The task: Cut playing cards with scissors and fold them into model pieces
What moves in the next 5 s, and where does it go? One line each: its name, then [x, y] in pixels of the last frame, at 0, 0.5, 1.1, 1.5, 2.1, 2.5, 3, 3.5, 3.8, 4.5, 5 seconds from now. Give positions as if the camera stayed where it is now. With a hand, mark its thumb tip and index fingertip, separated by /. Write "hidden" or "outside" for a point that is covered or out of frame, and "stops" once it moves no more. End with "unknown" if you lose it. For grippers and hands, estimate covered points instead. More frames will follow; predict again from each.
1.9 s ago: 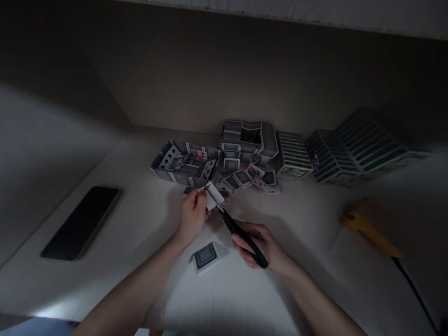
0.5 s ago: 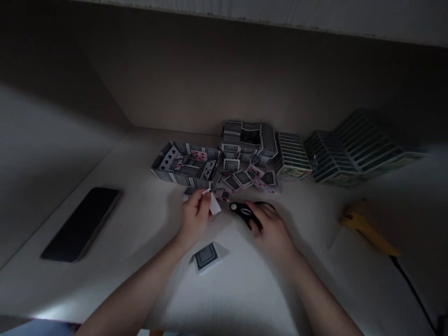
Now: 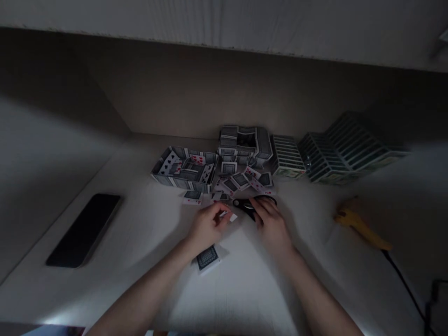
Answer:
small white card piece: [230, 216] [236, 220] [233, 216] [237, 215] [238, 209] [238, 216] [236, 216] [235, 219] [211, 192] [185, 183] hidden
left hand: [230, 214]/[229, 214] [233, 217]/[238, 218] [220, 203]/[223, 204] [214, 204]/[217, 198] [232, 223]/[240, 219] [236, 226]/[238, 211] [233, 216]/[232, 220] [234, 219]/[233, 215] [205, 193]/[199, 189] [182, 179]/[178, 172] [215, 204]/[217, 197]
right hand: [259, 215]/[247, 200] [240, 220]/[237, 215] [237, 216]/[238, 226] [239, 213]/[241, 221] [244, 214]/[240, 210] [241, 213]/[239, 215] [231, 225]/[232, 224] [234, 226]/[236, 234] [234, 228]/[233, 230] [230, 232]/[231, 237] [257, 212]/[251, 208]

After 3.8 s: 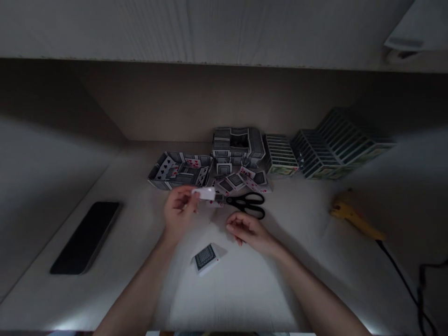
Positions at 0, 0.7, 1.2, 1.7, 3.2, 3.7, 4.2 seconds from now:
small white card piece: [205, 193] [180, 186] hidden hidden hidden hidden hidden
red diamonds playing card: [216, 202] [216, 202] [217, 202] [213, 200] [236, 232] [230, 216] [223, 208]
left hand: [199, 195]/[194, 191] [177, 182]/[173, 176] [211, 205]/[213, 198] [207, 202]/[208, 199] [230, 236]/[232, 233] [225, 227]/[229, 229] [217, 222]/[217, 223]
right hand: [228, 227]/[229, 229] [225, 232]/[227, 236] [251, 210]/[246, 207] [249, 212]/[242, 204] [252, 227]/[237, 209] unknown

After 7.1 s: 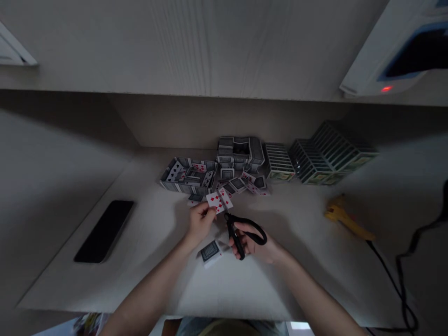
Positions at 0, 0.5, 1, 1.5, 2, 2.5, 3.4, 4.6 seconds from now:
left hand: [214, 210]/[215, 219] [216, 209]/[216, 216] [220, 210]/[208, 192] [217, 203]/[211, 196] [214, 205]/[210, 196] [214, 203]/[212, 196] [215, 203]/[211, 192] [212, 202]/[210, 191]
right hand: [237, 224]/[231, 230] [232, 228]/[228, 222] [233, 227]/[229, 228] [233, 226]/[227, 229] [229, 231]/[226, 232] [228, 231]/[228, 232] stops

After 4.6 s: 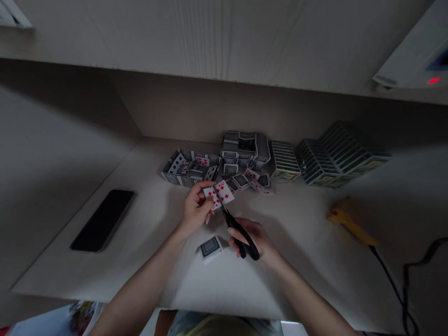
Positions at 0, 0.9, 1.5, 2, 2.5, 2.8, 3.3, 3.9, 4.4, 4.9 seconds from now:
left hand: [216, 197]/[214, 186] [218, 196]/[219, 208] [215, 201]/[215, 207] stops
right hand: [228, 229]/[227, 227] [230, 224]/[229, 220] [227, 230]/[227, 226] [227, 229]/[229, 231] [226, 230]/[229, 231] [227, 230]/[228, 231] [228, 229]/[228, 229] [228, 229]/[226, 228] [229, 229]/[230, 232] [230, 227]/[233, 234]

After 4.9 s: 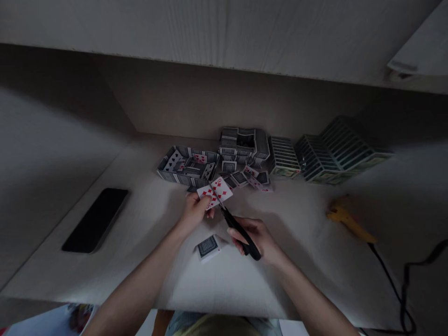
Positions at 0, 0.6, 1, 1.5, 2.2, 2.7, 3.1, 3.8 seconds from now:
right hand: [228, 228]/[231, 234] [228, 229]/[227, 231] [229, 229]/[226, 228] [228, 229]/[224, 223] stops

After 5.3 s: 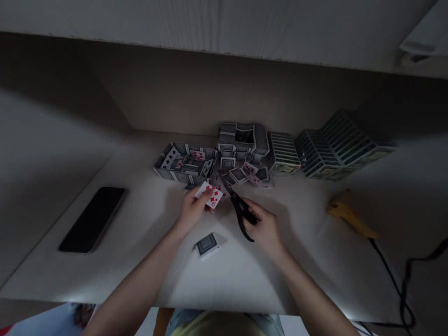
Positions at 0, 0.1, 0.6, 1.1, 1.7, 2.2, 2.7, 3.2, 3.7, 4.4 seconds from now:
black-handled scissors: [239, 206] [240, 206] [244, 202] [253, 195] stops
red diamonds playing card: [209, 195] [211, 194] [218, 197] [227, 203] [231, 207] [232, 203] [233, 205] [231, 200] stops
left hand: [213, 191]/[213, 196] [216, 194]/[214, 196] [223, 197]/[216, 191] [230, 204]/[226, 198] [225, 201]/[226, 204] [227, 203]/[226, 203] [227, 204]/[226, 208] [224, 201]/[224, 204] [233, 211]/[229, 194] [233, 208]/[229, 199]
right hand: [241, 216]/[239, 200] [246, 214]/[242, 197] [255, 210]/[242, 194] [238, 208]/[235, 201] [238, 206]/[238, 208] [236, 205]/[237, 203] [240, 200]/[237, 202] [231, 210]/[234, 193] stops

